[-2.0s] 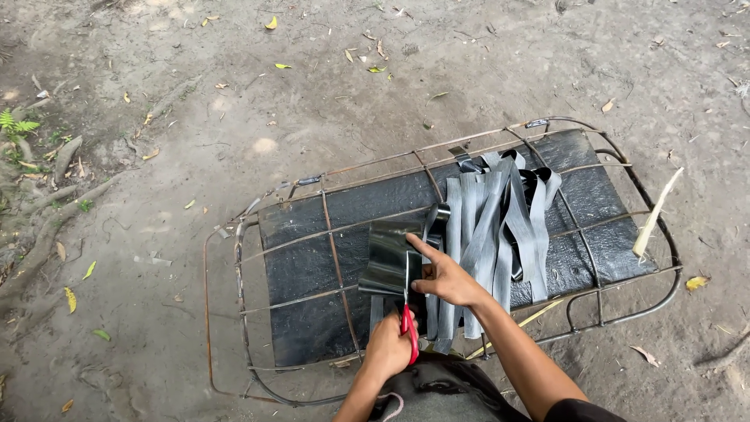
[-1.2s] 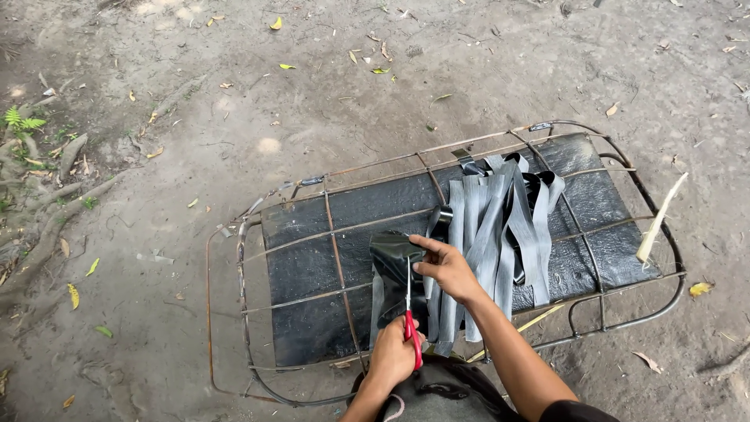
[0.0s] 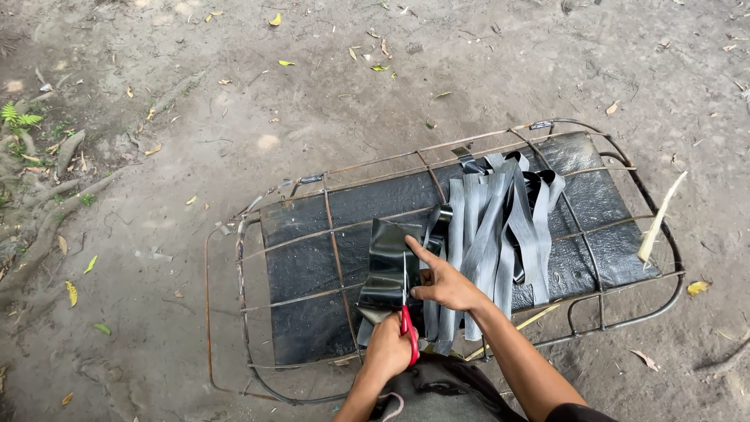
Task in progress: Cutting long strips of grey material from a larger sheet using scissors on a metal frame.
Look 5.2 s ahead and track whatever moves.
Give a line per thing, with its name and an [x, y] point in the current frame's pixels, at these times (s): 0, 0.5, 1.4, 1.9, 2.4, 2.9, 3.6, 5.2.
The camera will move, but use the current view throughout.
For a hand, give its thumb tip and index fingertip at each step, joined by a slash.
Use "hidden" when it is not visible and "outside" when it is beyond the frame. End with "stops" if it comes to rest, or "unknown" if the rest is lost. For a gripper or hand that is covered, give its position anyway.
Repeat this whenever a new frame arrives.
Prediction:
wide grey and glossy black sheet: [390, 266] [391, 271] [386, 286] [412, 250] [410, 192] [408, 209] [400, 224] [395, 243]
left hand: [411, 334]/[414, 336] [415, 331]/[413, 341] [408, 329]/[396, 310] [415, 335]/[409, 325] [413, 330]/[406, 322] [415, 341]/[407, 319] [406, 328]/[407, 316] [411, 332]/[412, 343]
right hand: [415, 294]/[406, 236] [416, 285]/[410, 234] [391, 287]/[400, 267] [424, 204]/[421, 202] [409, 235]/[398, 225] [421, 240]/[409, 230] [409, 275]/[406, 228] [408, 295]/[397, 246]

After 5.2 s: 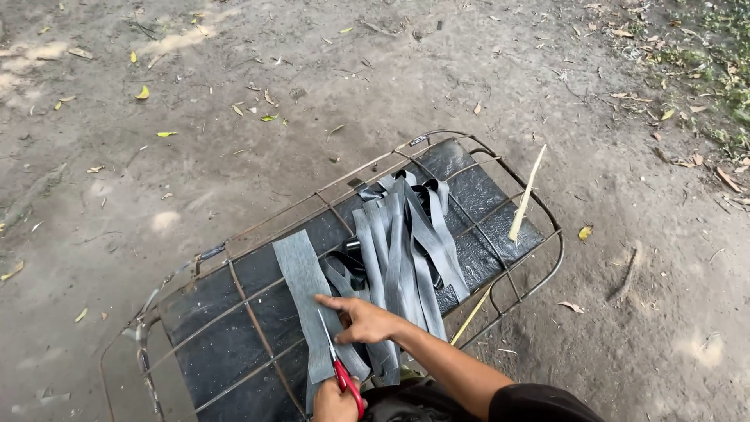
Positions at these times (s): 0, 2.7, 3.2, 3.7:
red-handled scissors: [337, 362] hidden [376, 357] [376, 357]
wide grey and glossy black sheet: [309, 294] [328, 306] [335, 310] [339, 293]
right hand: [337, 343]/[313, 297] [344, 329]/[332, 300] [350, 327]/[335, 300] [352, 303]/[338, 275]

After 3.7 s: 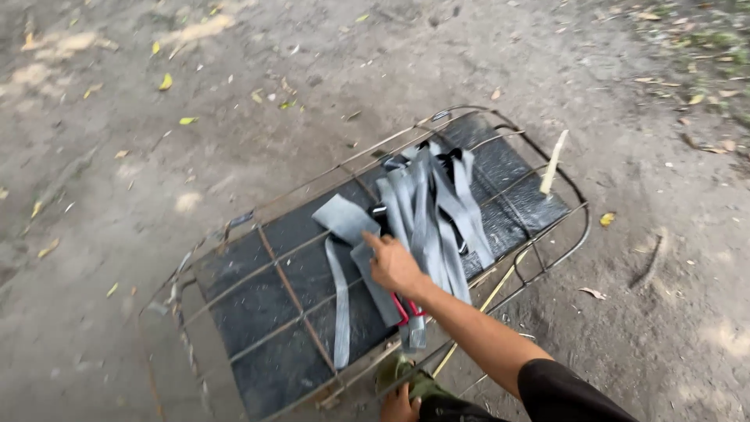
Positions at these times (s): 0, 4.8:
thin yellow bamboo stick: [482, 311] [516, 314]
left hand: [422, 389]/[411, 371] [459, 397]/[452, 393]

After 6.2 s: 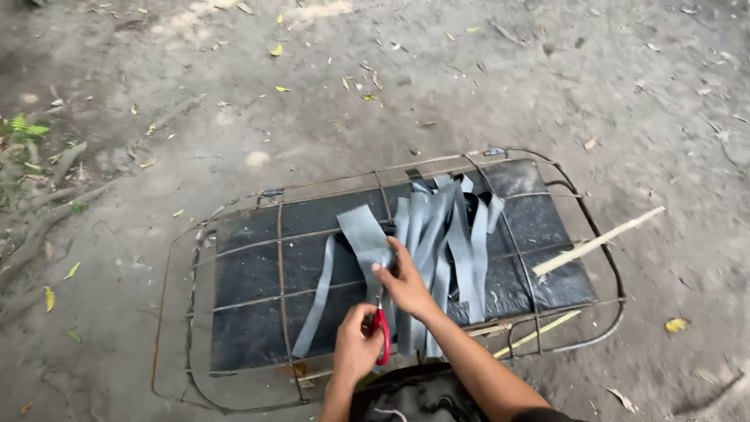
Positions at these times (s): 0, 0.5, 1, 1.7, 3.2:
red-handled scissors: [380, 313] [368, 310] [360, 318] [368, 312] [373, 314]
left hand: [376, 326]/[377, 311] [361, 326]/[364, 311] [362, 326]/[360, 313] [384, 328]/[370, 305] [384, 325]/[381, 327]
right hand: [376, 264]/[386, 237] [384, 257]/[373, 250] [372, 275]/[368, 248] [377, 262]/[376, 241] [389, 260]/[395, 227]

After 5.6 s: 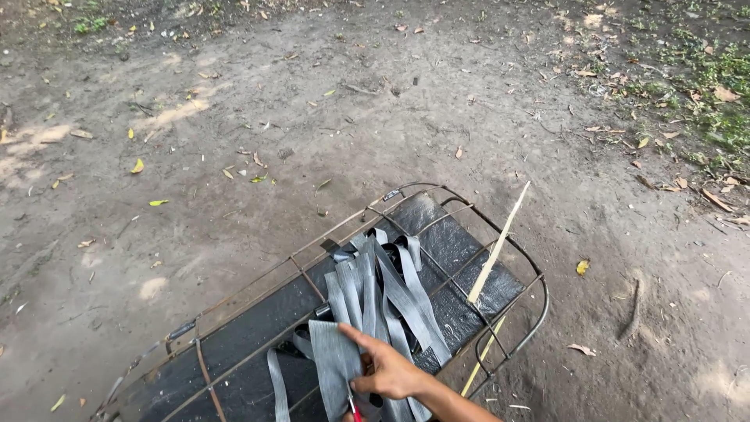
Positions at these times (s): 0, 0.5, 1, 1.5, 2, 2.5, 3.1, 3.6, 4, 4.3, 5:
red-handled scissors: hidden [356, 400] [359, 397] [363, 397] [368, 393] [361, 392] [368, 392] [369, 390] [372, 392] [365, 393] [361, 399]
wide grey and glossy black sheet: [334, 362] [333, 361] [334, 353] [339, 355] [350, 356] [341, 370] [341, 386] [354, 361] [339, 260] [334, 298] [345, 314]
right hand: [353, 386]/[340, 324] [346, 364]/[340, 316] [358, 384]/[339, 319] [359, 367]/[343, 317] [362, 344]/[351, 319] [365, 371]/[348, 316] [341, 356]/[350, 322] [345, 333]/[346, 329] [353, 264]/[344, 259] [340, 351]/[337, 332] [354, 338]/[345, 304]

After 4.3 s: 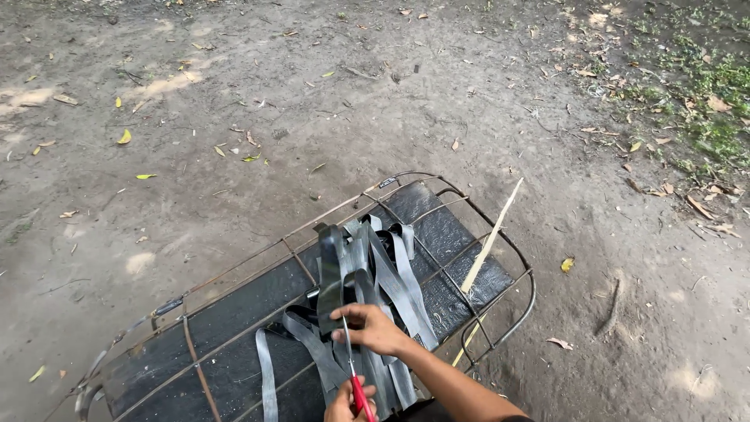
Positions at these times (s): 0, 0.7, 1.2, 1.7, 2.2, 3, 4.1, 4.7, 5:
red-handled scissors: [355, 379] [352, 385] [355, 386] [346, 384] [347, 387] [352, 391] [339, 383] [264, 375] [280, 374]
wide grey and glossy black sheet: [330, 285] [340, 301] [336, 311] [327, 318] [327, 322] [330, 313] [324, 328] [358, 354] [374, 359]
left hand: [377, 394]/[364, 381] [372, 410]/[366, 404] [366, 409]/[370, 402] [358, 408]/[365, 408] [367, 404]/[367, 405] [366, 410]/[369, 411] [353, 407]/[362, 404] [288, 390]/[257, 392] [308, 401]/[270, 385]
right hand: [334, 337]/[331, 319] [348, 325]/[340, 291] [351, 353]/[337, 301] [340, 356]/[324, 320] [337, 342]/[325, 318] [341, 338]/[331, 318] [347, 375]/[322, 329] [374, 364]/[357, 338] [382, 396]/[370, 355]

